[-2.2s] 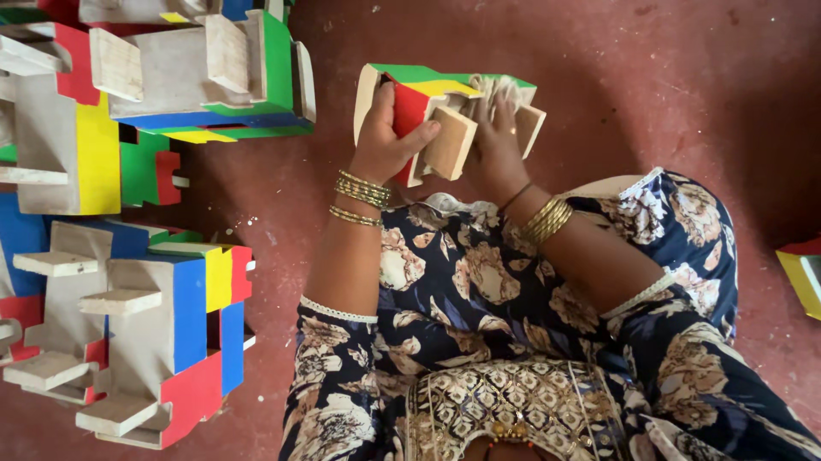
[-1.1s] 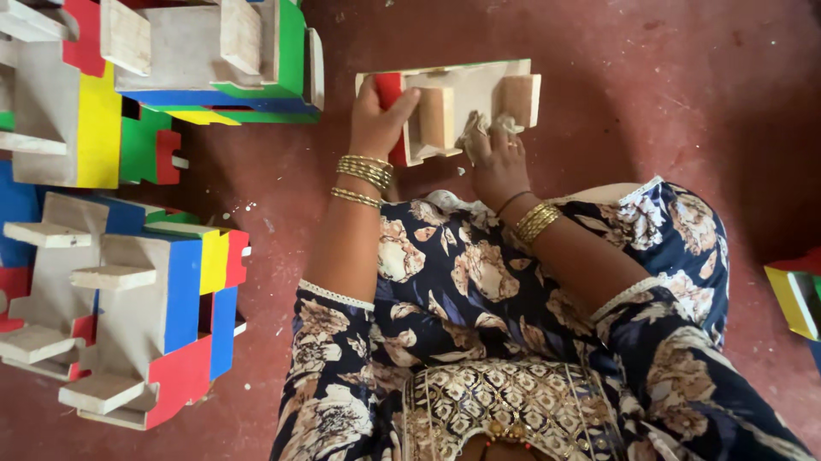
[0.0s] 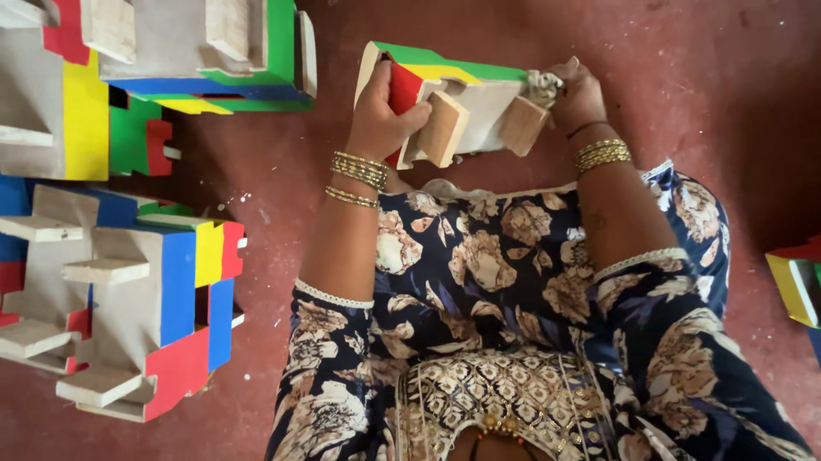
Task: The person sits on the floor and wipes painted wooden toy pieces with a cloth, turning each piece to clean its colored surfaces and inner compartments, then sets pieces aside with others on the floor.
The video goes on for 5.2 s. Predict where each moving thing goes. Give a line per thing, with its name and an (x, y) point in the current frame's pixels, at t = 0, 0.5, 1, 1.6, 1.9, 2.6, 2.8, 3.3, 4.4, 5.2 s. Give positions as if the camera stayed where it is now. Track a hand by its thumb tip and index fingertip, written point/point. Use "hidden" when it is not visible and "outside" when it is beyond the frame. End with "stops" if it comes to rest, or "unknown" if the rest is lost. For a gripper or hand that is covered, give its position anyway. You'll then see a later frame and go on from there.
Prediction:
red, yellow and green wooden toy truck: (453, 105) (449, 104) (448, 107) (448, 107) (441, 104) (438, 103) (440, 106) (447, 106) (436, 106) (438, 108)
crumpled off-white cloth: (543, 88) (560, 72) (541, 115) (530, 78) (508, 155) (495, 137) (536, 175) (530, 69) (704, 117) (488, 178)
left hand: (426, 105)/(409, 69) (419, 100)/(400, 65) (409, 93)/(390, 68) (415, 84)/(397, 62) (401, 77)/(388, 69) (396, 84)/(386, 68) (404, 91)/(390, 73) (417, 97)/(399, 64) (411, 90)/(395, 61) (416, 98)/(395, 63)
right hand: (544, 81)/(539, 70) (573, 82)/(559, 62) (547, 118)/(538, 105) (526, 119)/(523, 97) (509, 145)/(515, 136) (508, 163)/(486, 122) (545, 170)/(546, 156) (528, 118)/(525, 100) (616, 137)/(628, 111) (516, 163)/(518, 157)

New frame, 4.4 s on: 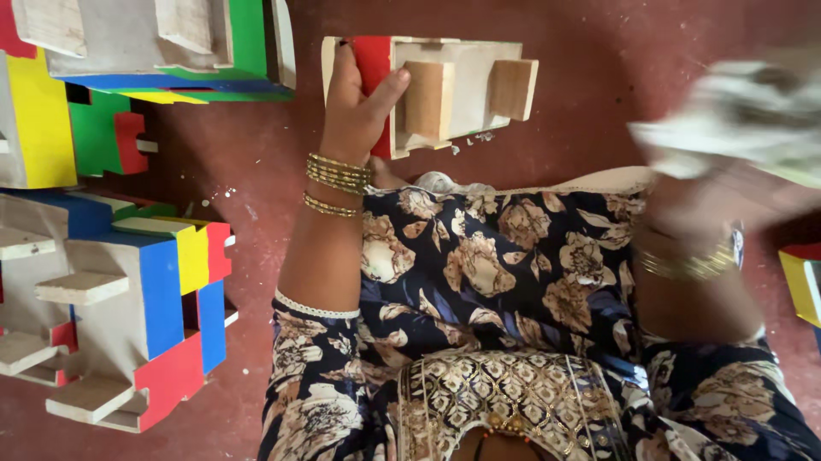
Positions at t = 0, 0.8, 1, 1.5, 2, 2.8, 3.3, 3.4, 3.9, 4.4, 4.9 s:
red, yellow and green wooden toy truck: (430, 92) (432, 94) (432, 92) (428, 98) (432, 91) (442, 101) (433, 98) (431, 98) (449, 107) (448, 104) (445, 100)
crumpled off-white cloth: (731, 122) (487, 166) (696, 58) (554, 83) (532, 107) (518, 90) (479, 110) (474, 121) (510, 109) (503, 107) (494, 104)
left hand: (401, 75)/(383, 41) (407, 85)/(383, 43) (411, 83)/(383, 44) (406, 89)/(381, 49) (404, 95)/(384, 53) (451, 116)/(423, 66) (418, 86)/(395, 57) (414, 80)/(392, 53) (459, 130)/(443, 76) (449, 120)/(436, 77) (461, 125)/(437, 81)
right hand: (628, 139)/(644, 110) (517, 150)/(519, 143) (648, 116)/(653, 85) (569, 132)/(578, 89) (574, 117)/(572, 110) (537, 60)/(551, 34) (468, 143)/(474, 127) (482, 150)/(490, 143) (447, 152)/(468, 106) (477, 165)/(449, 152) (510, 154)/(487, 120)

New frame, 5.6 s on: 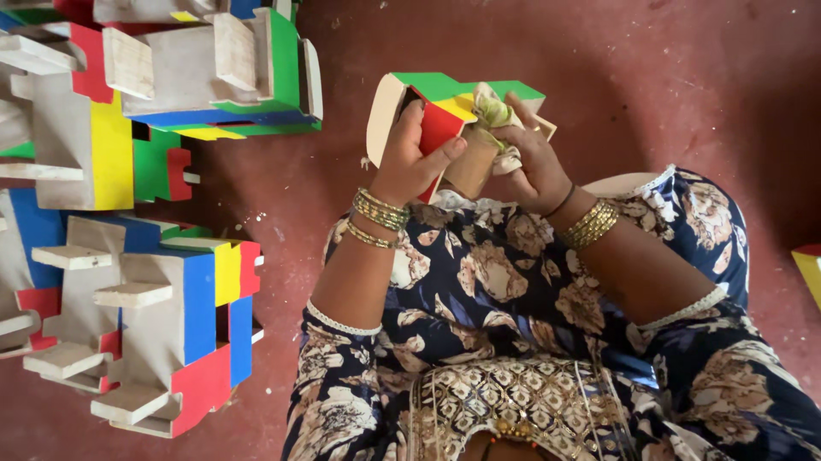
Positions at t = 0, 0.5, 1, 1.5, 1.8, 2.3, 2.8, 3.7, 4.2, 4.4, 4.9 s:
red, yellow and green wooden toy truck: (452, 128) (461, 135) (454, 132) (457, 131) (456, 132) (459, 132) (464, 139) (460, 135) stops
crumpled off-white cloth: (496, 122) (539, 132) (509, 157) (499, 143) (509, 146) (514, 138) (528, 123) (516, 130) (512, 190) (535, 165) (486, 147)
left hand: (462, 142)/(443, 108) (483, 163)/(461, 121) (469, 158)/(447, 117) (469, 155)/(449, 113) (476, 155)/(453, 115) (478, 158)/(458, 120) (494, 163)/(471, 125) (482, 147)/(463, 111) (457, 135)/(442, 103) (463, 134)/(452, 109) (465, 137)/(456, 117)
right hand: (509, 161)/(492, 133) (521, 140)/(535, 94) (504, 175)/(492, 124) (497, 154)/(492, 127) (509, 172)/(495, 129) (510, 141)/(509, 124) (514, 137)/(531, 127) (524, 126)/(523, 117) (519, 180)/(508, 173) (554, 146)/(541, 150) (491, 172)/(490, 155)

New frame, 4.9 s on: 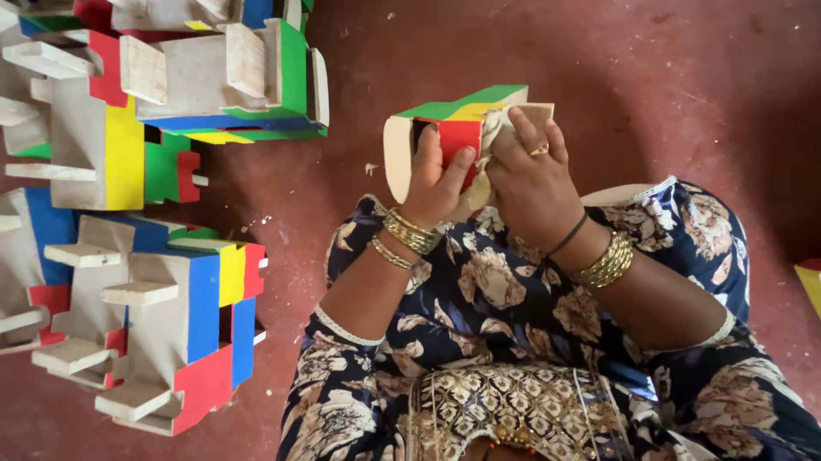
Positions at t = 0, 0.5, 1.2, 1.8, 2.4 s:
red, yellow and green wooden toy truck: (464, 140) (459, 139) (473, 148) (479, 124) (508, 123)
crumpled off-white cloth: (489, 156) (492, 206) (520, 151) (549, 93) (570, 155)
left hand: (468, 146)/(460, 125) (454, 132)/(447, 114) (496, 159)/(476, 124) (519, 103)/(497, 83) (551, 126)/(527, 86)
right hand: (494, 180)/(492, 164) (508, 194)/(493, 190) (520, 159)/(511, 137) (523, 141)/(517, 118) (569, 113)/(587, 98)

